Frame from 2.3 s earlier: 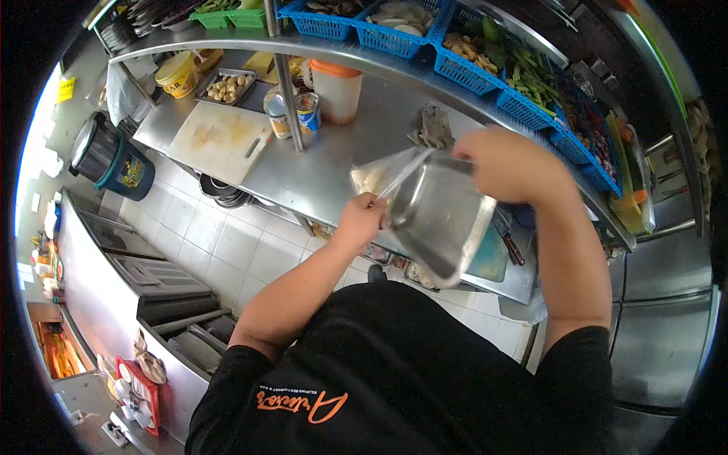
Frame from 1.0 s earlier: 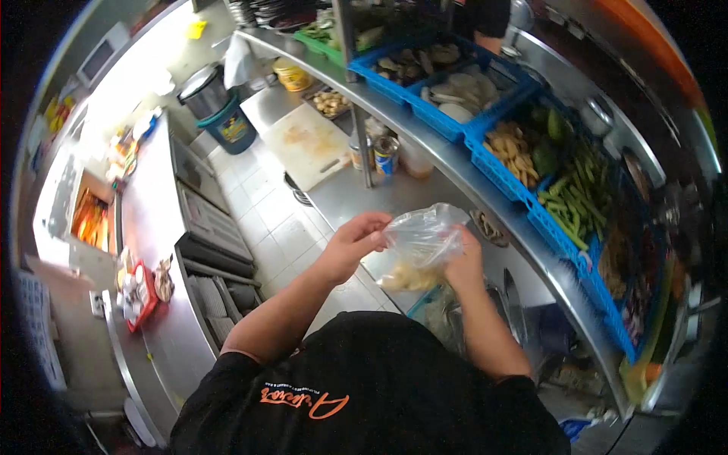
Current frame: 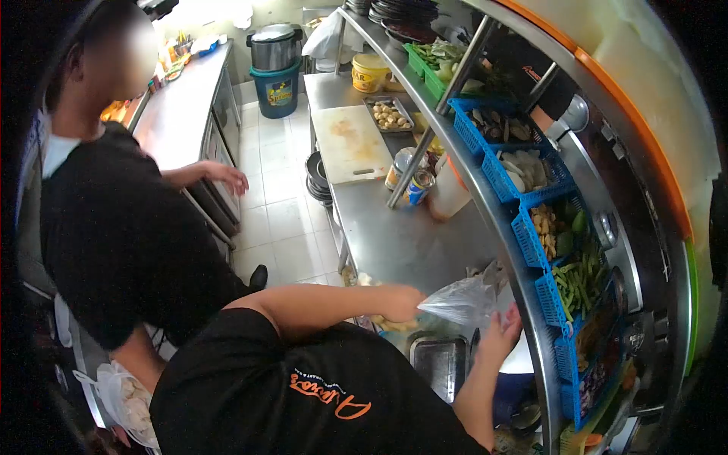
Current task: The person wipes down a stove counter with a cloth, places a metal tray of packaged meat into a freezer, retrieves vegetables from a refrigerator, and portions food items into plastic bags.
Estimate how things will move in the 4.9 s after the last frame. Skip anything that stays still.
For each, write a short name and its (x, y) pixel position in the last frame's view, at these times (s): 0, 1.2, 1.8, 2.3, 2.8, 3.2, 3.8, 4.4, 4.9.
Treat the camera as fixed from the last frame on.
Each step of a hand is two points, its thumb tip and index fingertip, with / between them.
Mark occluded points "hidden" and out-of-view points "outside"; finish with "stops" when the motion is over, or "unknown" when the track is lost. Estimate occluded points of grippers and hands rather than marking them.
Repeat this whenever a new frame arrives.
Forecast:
rectangular steel tray: (439, 366) (439, 366) (439, 366) (439, 366) (439, 366) (439, 366) (439, 366) (439, 375) (453, 376)
clear plastic bag of pale food pieces: (449, 305) (361, 243) (393, 234) (395, 233) (394, 230) (397, 218) (379, 231) (389, 227) (391, 232)
left hand: (420, 313)/(420, 309) (343, 236)/(348, 221) (363, 215)/(364, 213) (403, 212)/(404, 217) (379, 194)/(384, 201) (399, 160)/(398, 168) (376, 191)/(371, 197) (393, 168)/(389, 173) (407, 197)/(405, 201)
right hand: (493, 314)/(507, 307) (384, 226)/(382, 209) (443, 228)/(443, 226) (408, 222)/(420, 215) (436, 253)/(438, 245) (435, 238)/(439, 233) (368, 233)/(373, 234) (411, 380)/(412, 388) (410, 265)/(427, 271)

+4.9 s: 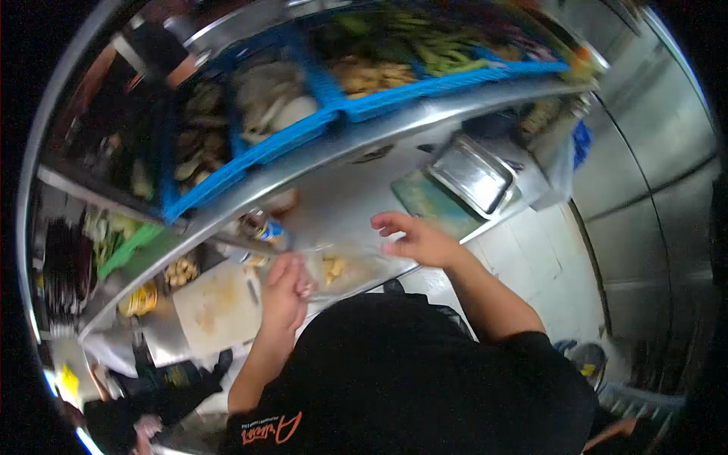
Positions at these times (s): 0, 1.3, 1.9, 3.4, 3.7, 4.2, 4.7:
rectangular steel tray: (471, 176) (471, 176) (471, 176) (471, 176) (466, 179) (397, 253) (422, 349)
clear plastic bag of pale food pieces: (339, 271) (338, 263) (299, 265) (327, 262) stops
grey wiping cloth: (373, 154) (373, 154) (373, 154) (373, 154) (373, 154) (373, 154) (368, 121)
left hand: (297, 260)/(303, 262) (269, 298)/(274, 293) (243, 328)/(232, 312) (489, 309)/(494, 303) (471, 249)/(455, 238) (425, 278)/(416, 282) (450, 358)/(442, 361)
right hand: (383, 249)/(380, 222) (356, 249)/(346, 224) (317, 234)/(318, 221) (520, 220)/(518, 211) (506, 186)/(505, 179) (402, 142)/(399, 140) (375, 117)/(373, 106)

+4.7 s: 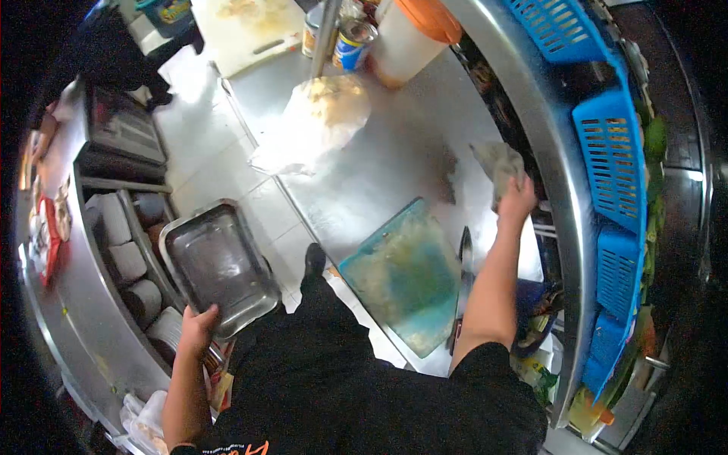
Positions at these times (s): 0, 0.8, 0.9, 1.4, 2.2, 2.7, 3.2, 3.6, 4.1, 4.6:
rectangular steel tray: (220, 268) (240, 266) (251, 261) (280, 244) (269, 247) (221, 226) (252, 233) (281, 266) (270, 341) (312, 407)
grey wiping cloth: (498, 166) (452, 74) (431, 81) (436, 150) (361, 229) (476, 134) (420, 95) (290, 206) (283, 367) (331, 417)
left hand: (214, 307)/(210, 297) (237, 303)/(233, 294) (246, 294)/(242, 285) (267, 269)/(265, 261) (247, 267)/(253, 253) (210, 258)/(211, 252) (244, 262)/(242, 253) (266, 287)/(267, 275) (256, 376)/(255, 355) (310, 425)/(305, 411)
right hand: (506, 174)/(516, 172) (451, 80)/(459, 73) (435, 89)/(441, 80) (448, 153)/(452, 143) (369, 235)/(381, 213) (467, 130)/(485, 132) (420, 94)/(425, 84) (296, 252)/(294, 228) (286, 422)/(288, 400) (334, 447)/(329, 437)

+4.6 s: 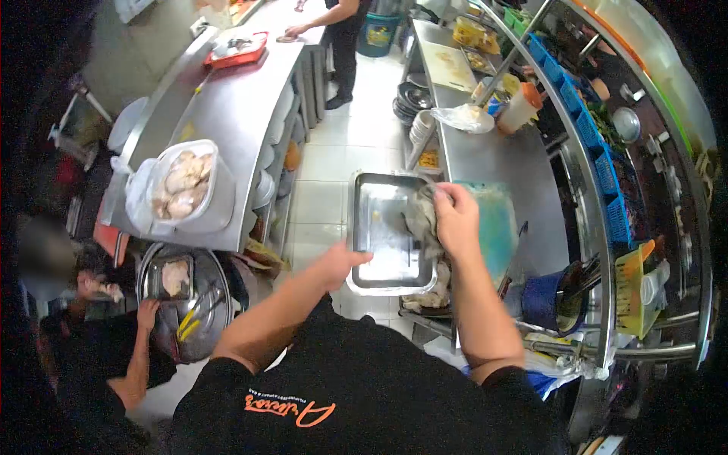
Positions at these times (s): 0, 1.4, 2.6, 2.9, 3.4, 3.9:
rectangular steel tray: (391, 232) (445, 410) (520, 426) (530, 416) (566, 387) (565, 352)
grey wiping cloth: (422, 218) (445, 439) outside (503, 452) (564, 425) (608, 366)
left hand: (368, 255)/(369, 247) (330, 441)/(325, 438) (482, 445)/(477, 435) (515, 432)/(511, 429) (556, 390)/(551, 391) (557, 363)/(551, 359)
right hand: (438, 195)/(438, 187) (453, 427)/(453, 420) (513, 447)/(512, 441) (517, 441)/(518, 432) (573, 420)/(575, 414) (611, 365)/(609, 357)

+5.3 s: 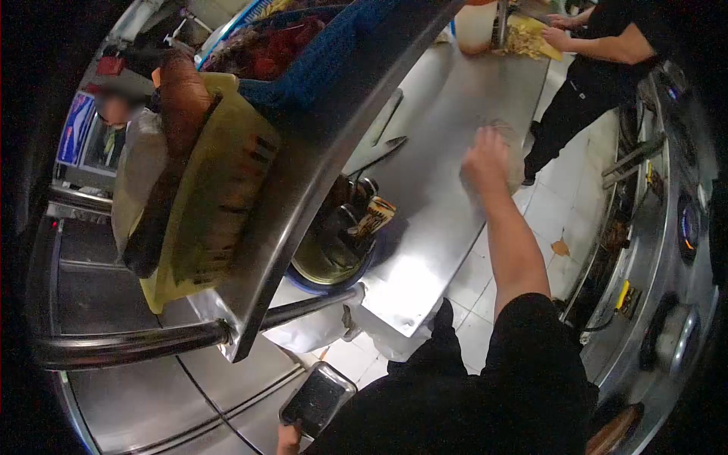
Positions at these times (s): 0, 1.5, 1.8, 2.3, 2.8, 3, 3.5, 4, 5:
rectangular steel tray: (318, 399) (305, 388) (332, 386) (449, 388) (478, 324) (506, 289) (567, 201) (575, 172) (595, 173)
grey wiping cloth: (496, 159) (378, 387) (464, 431) (522, 410) (591, 394) (580, 347) (694, 287) (681, 185) (628, 370)
left hand: (302, 424)/(298, 414) (288, 395)/(290, 390) (308, 389)/(311, 381) (418, 394)/(419, 383) (450, 336)/(444, 327) (483, 299)/(478, 289) (549, 203)/(541, 194) (571, 168)/(560, 164) (589, 152)/(586, 150)
right hand: (468, 154)/(474, 136) (388, 385)/(390, 379) (464, 424)/(474, 428) (530, 409)/(532, 404) (601, 384)/(603, 372) (584, 341)/(583, 332) (687, 287)/(692, 291) (672, 181)/(679, 181) (622, 363)/(626, 375)

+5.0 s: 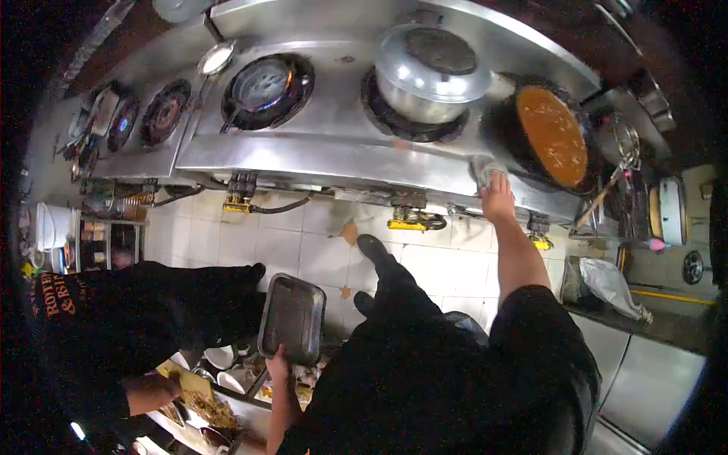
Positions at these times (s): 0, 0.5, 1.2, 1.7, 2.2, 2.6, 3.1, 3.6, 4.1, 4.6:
rectangular steel tray: (291, 318) (332, 313) (417, 292) (383, 349) (365, 343) (348, 346) (342, 344) (354, 348) (389, 346) (488, 341)
grey wiping cloth: (485, 172) (447, 168) (526, 180) (453, 161) (456, 178) (321, 91) (313, 93) (547, 188) (561, 198) (574, 194)
left hand: (282, 347)/(277, 340) (321, 336)/(320, 335) (417, 326)/(408, 329) (395, 377)/(386, 380) (371, 364)/(371, 366) (362, 375)/(353, 372) (341, 369)/(342, 369) (353, 376)/(348, 375) (392, 370)/(386, 370) (497, 359)/(495, 359)
right hand: (478, 189)/(490, 171) (454, 191)/(451, 172) (526, 198)/(528, 181) (459, 183)/(451, 165) (459, 201)/(458, 184) (322, 95)/(322, 86) (309, 111)/(314, 98) (540, 200)/(541, 193) (566, 214)/(564, 198) (572, 197)/(572, 192)

